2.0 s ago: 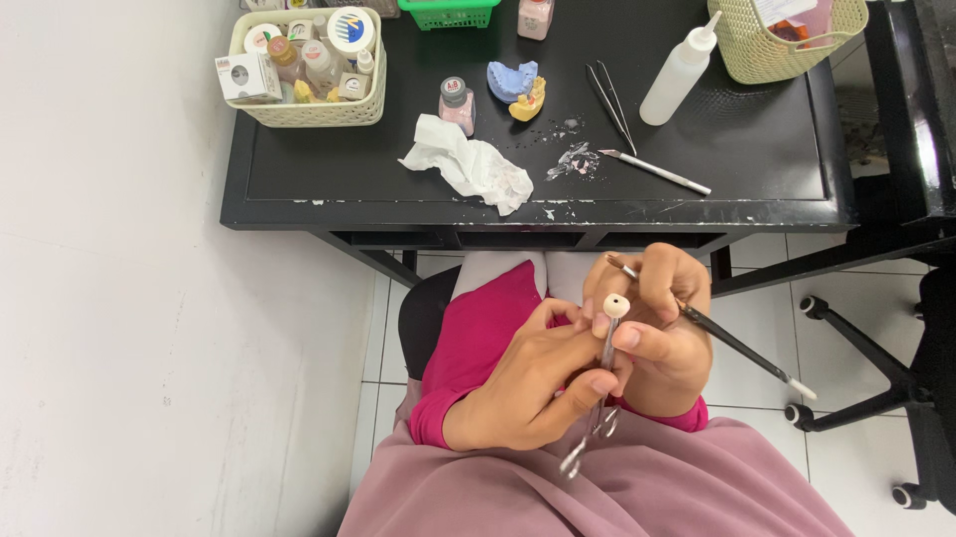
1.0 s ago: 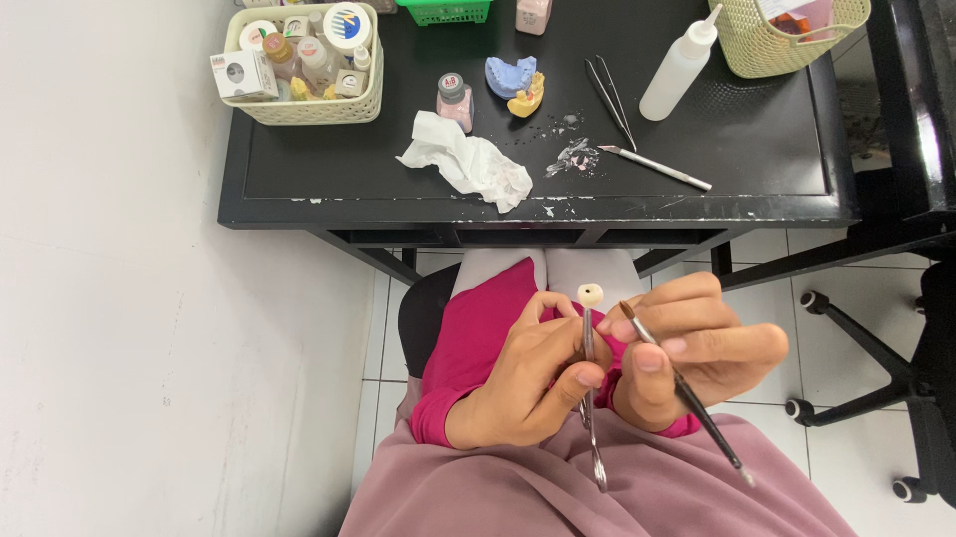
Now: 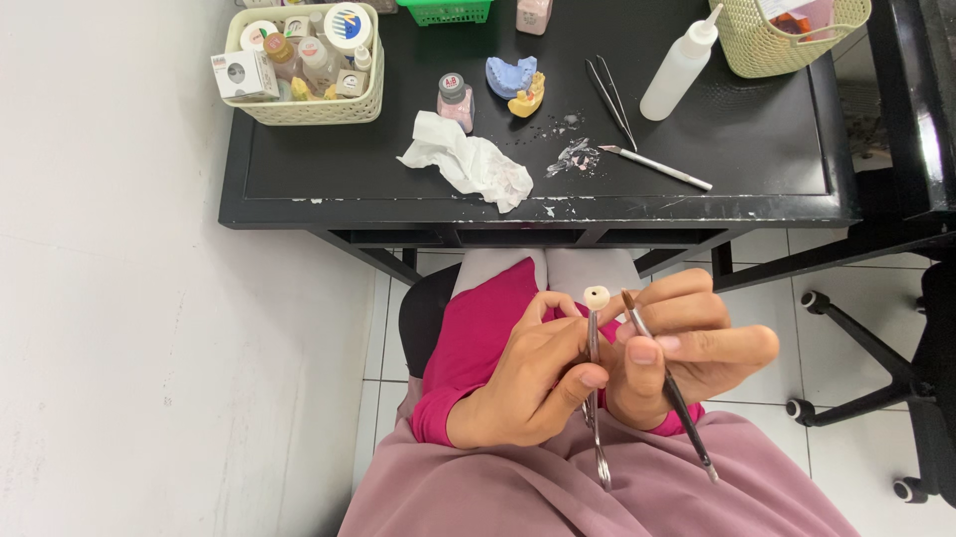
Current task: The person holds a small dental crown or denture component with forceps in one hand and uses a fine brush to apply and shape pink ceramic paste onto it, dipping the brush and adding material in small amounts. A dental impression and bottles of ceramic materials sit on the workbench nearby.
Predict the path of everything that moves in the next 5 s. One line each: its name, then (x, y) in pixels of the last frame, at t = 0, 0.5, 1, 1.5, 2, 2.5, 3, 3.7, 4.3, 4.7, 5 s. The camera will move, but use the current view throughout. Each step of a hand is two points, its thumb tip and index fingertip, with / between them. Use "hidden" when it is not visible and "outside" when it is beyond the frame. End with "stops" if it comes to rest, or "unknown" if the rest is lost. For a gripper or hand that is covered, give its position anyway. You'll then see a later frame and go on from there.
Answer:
metal forceps with clamped dental crown: (593, 385) (593, 385) (587, 388) (582, 394) (583, 396) (579, 395) (565, 392) (569, 396) (577, 400) stops
fine brush with black handle: (669, 385) (664, 385) (659, 385) (665, 358) (667, 362) (667, 364) (671, 387) (679, 393) (673, 384) (677, 380) (678, 389)
left hand: (607, 380)/(608, 358) (602, 377)/(610, 354) (590, 385)/(602, 381) (583, 392)/(587, 399) (584, 394)/(588, 404) (575, 392)/(584, 413) (551, 378)/(571, 416) (559, 385)/(578, 414) (576, 397)/(584, 405) (581, 400)/(585, 403) (581, 396)/(584, 394)
right hand: (636, 341)/(687, 333) (632, 339)/(684, 335) (627, 354)/(678, 349) (618, 344)/(666, 329) (620, 346)/(669, 334) (622, 344)/(670, 331) (615, 349)/(675, 351) (643, 361)/(696, 355) (637, 352)/(689, 350) (645, 357)/(693, 347) (632, 357)/(687, 355)

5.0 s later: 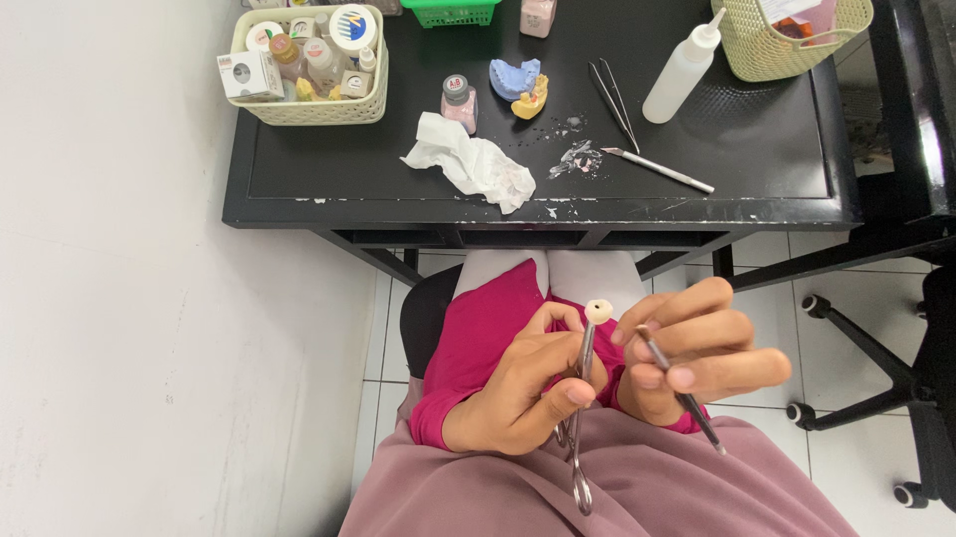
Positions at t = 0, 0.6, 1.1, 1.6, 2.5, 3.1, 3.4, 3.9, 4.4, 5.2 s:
metal forceps with clamped dental crown: (580, 395) (583, 388) (586, 380) (587, 375) (589, 355) (590, 357) (591, 357) (582, 371) (587, 363) (517, 224)
fine brush with black handle: (680, 388) (663, 392) (668, 404) (670, 421) (667, 420) (670, 416) (671, 411) (691, 406) (683, 412) (637, 240)
left hand: (584, 394)/(587, 393) (589, 398)/(597, 386) (602, 394)/(590, 385) (605, 386)/(587, 377) (615, 364)/(582, 362) (617, 364)/(585, 354) (619, 365)/(587, 355) (595, 377)/(592, 373) (602, 374)/(586, 370) (516, 190)/(526, 218)
right hand: (635, 356)/(689, 355) (604, 340)/(654, 359) (606, 368)/(658, 380) (613, 377)/(668, 402) (607, 379)/(662, 401) (616, 372)/(674, 393) (619, 360)/(674, 379) (644, 353)/(706, 373) (635, 367)/(694, 383) (643, 160)/(621, 168)

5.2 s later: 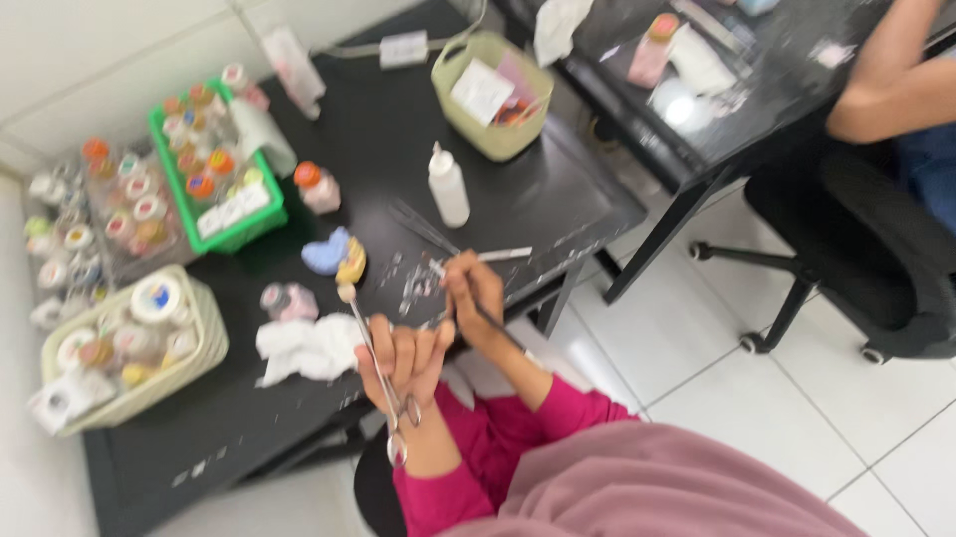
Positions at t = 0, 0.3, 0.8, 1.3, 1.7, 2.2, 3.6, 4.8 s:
metal forceps with clamped dental crown: (378, 373) (402, 352) (408, 361) (407, 365) (407, 366) (404, 350) (423, 320) (425, 322)
fine brush with black handle: (490, 319) (490, 315) (489, 316) (487, 318) (485, 319) (484, 320) (473, 309) (475, 310)
left hand: (358, 348)/(385, 361) (383, 327)/(405, 348) (394, 337)/(412, 359) (392, 339)/(411, 365) (389, 344)/(410, 369) (388, 327)/(410, 354) (408, 293)/(431, 318) (411, 296)/(432, 320)
right hand: (450, 260)/(443, 271) (453, 261)/(444, 275) (455, 266)/(445, 277) (452, 268)/(444, 278) (452, 270)/(443, 281) (451, 277)/(448, 280) (450, 290)/(466, 283) (450, 291)/(464, 283)

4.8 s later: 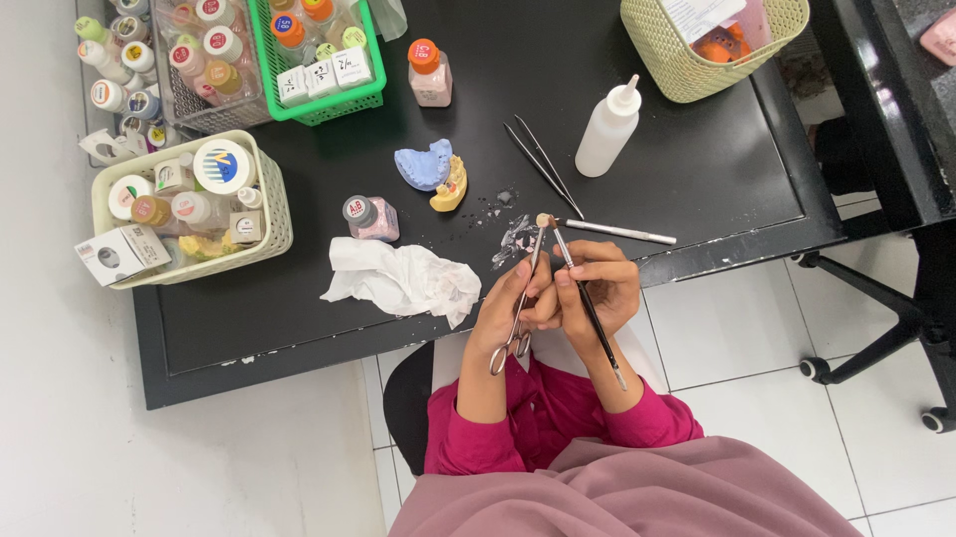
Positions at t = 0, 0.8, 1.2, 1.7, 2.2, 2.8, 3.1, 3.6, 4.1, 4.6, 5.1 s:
metal forceps with clamped dental crown: (521, 295) (514, 292) (498, 293) (498, 280) (522, 285) (474, 286) (483, 291) stops
fine brush with black handle: (587, 303) (608, 305) (619, 306) (622, 251) (570, 287) (507, 298) (513, 302) (505, 309) stops
silver craft knife: (614, 230) (614, 230) (614, 230) (614, 230) (614, 230) (619, 223) (604, 217) (609, 216) (608, 198) stops
left hand: (515, 260)/(528, 293) (504, 257)/(518, 290) (480, 263)/(501, 295) (477, 250)/(497, 284) (498, 263)/(521, 292) (449, 272)/(477, 293) (454, 275)/(482, 298) (447, 281)/(476, 307) stops
right hand: (562, 268)/(584, 265) (607, 277)/(619, 260) (628, 278)/(629, 262) (594, 242)/(609, 223) (562, 279)/(577, 270) (614, 229)/(622, 205) (600, 220)/(604, 212) (613, 211)/(620, 206) (607, 193)/(613, 189) (603, 185)/(605, 192) (605, 183)/(610, 193)

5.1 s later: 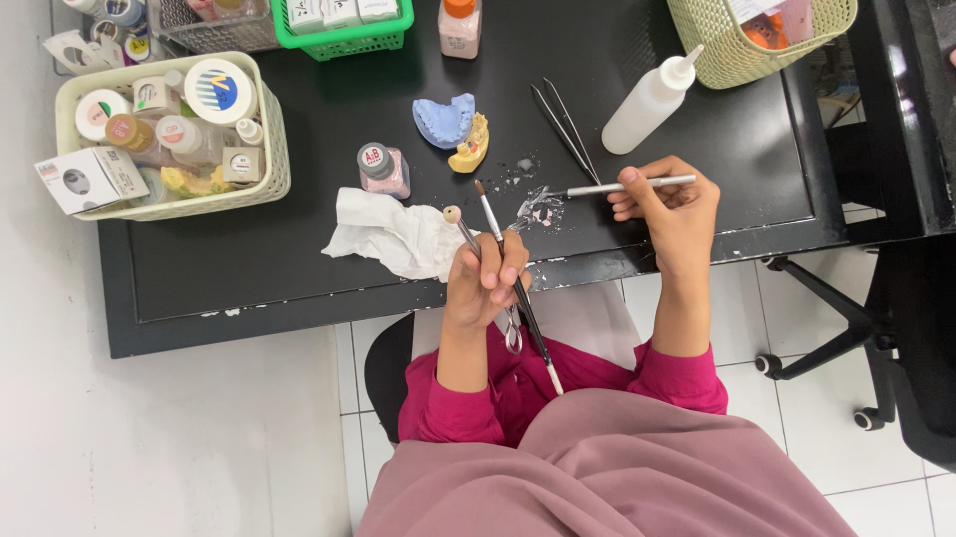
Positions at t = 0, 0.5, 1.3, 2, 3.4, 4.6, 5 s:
right hand: (626, 168)/(628, 178) (631, 165)/(632, 178) (618, 174)/(619, 177) (606, 182)/(608, 180) (635, 169)/(632, 188) (629, 165)/(635, 182) (642, 157)/(645, 176)

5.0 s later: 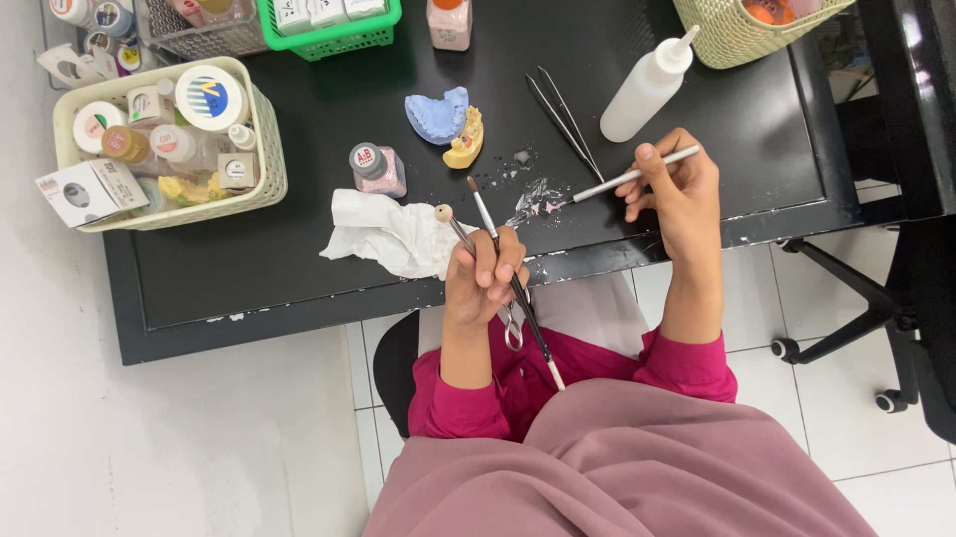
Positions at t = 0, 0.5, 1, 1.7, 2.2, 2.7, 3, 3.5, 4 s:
silver craft knife: (626, 178) (621, 173) (601, 198) (599, 232) (596, 232) (589, 243) (599, 231) (574, 255) (576, 256)
right hand: (644, 143)/(647, 163) (640, 146)/(644, 163) (607, 198)/(625, 194) (599, 227)/(617, 232) (596, 228)/(615, 233) (588, 237)/(607, 241) (598, 225)/(617, 232) (572, 248)/(597, 259) (573, 250)/(598, 263)

